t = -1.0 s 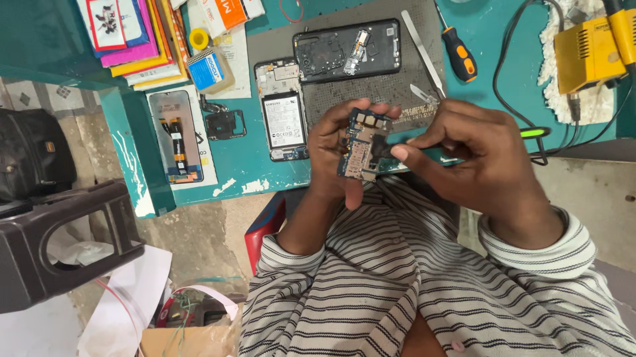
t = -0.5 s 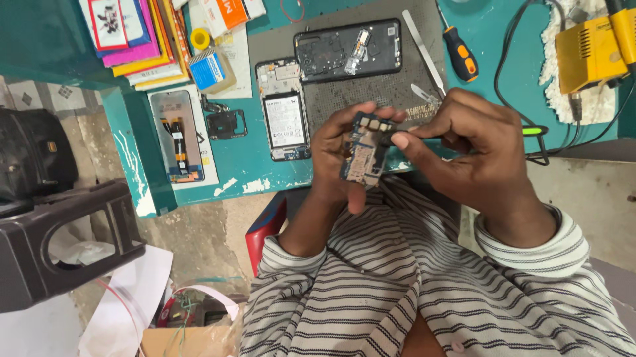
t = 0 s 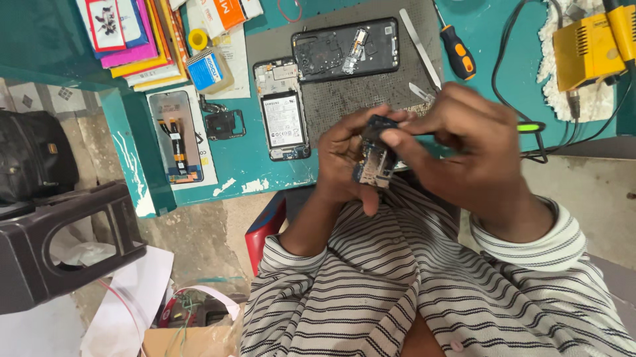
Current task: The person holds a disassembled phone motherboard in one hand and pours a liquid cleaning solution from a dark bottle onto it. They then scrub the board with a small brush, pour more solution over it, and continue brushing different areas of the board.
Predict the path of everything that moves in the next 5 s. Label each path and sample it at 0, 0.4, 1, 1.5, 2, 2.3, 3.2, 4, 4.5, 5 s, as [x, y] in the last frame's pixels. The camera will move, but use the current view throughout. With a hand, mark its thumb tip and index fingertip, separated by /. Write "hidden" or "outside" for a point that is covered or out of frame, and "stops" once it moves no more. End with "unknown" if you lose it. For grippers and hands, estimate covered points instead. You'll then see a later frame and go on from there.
phone motherboard: [376, 156] [378, 153] [371, 140] [374, 141] [348, 135] [322, 121] [312, 152] [324, 158] stops
green and black brush: [455, 129] [453, 133] [456, 113] [477, 120] [477, 116] [442, 125] [363, 145] stops
dark bottle of glue cleaner: hidden hidden hidden hidden hidden hidden [395, 2] [431, 52] [435, 50] [440, 54]
left hand: [361, 207]/[377, 109] [362, 205]/[376, 108] [370, 197]/[368, 94] [362, 198]/[370, 99] [328, 159]/[348, 90] [290, 154]/[322, 80] [276, 203]/[315, 110] [287, 209]/[326, 115] stops
right hand: [394, 137]/[419, 135] [394, 138]/[419, 136] [405, 108]/[426, 110] [418, 114]/[443, 115] [425, 111]/[445, 108] [366, 113]/[365, 94] [382, 15]/outside [415, 82]/[410, 85] [420, 85]/[411, 87] [426, 91]/[413, 94]

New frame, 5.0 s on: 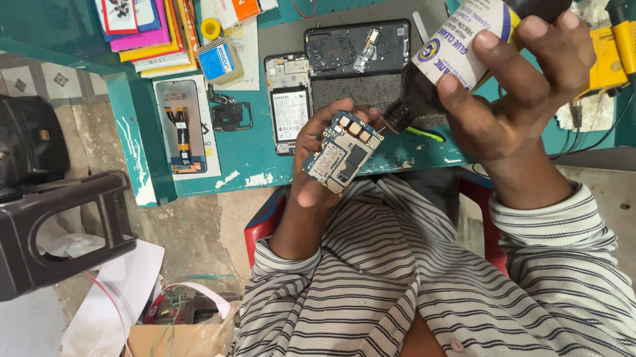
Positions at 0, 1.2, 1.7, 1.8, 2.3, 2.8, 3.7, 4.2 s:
phone motherboard: [343, 152] [346, 153] [336, 151] [334, 152] [323, 145] [340, 144] [360, 149] [356, 154]
green and black brush: [411, 129] [411, 129] [411, 129] [411, 129] [411, 129] [440, 100] [455, 119] [490, 131]
left hand: [303, 200]/[348, 109] [306, 201]/[351, 110] [298, 201]/[338, 109] [299, 199]/[338, 108] [291, 194]/[323, 102] [317, 189]/[337, 102] [345, 202]/[355, 103] [340, 213]/[354, 106]
right hand: [448, 87]/[438, 87] [447, 94]/[443, 99] unknown

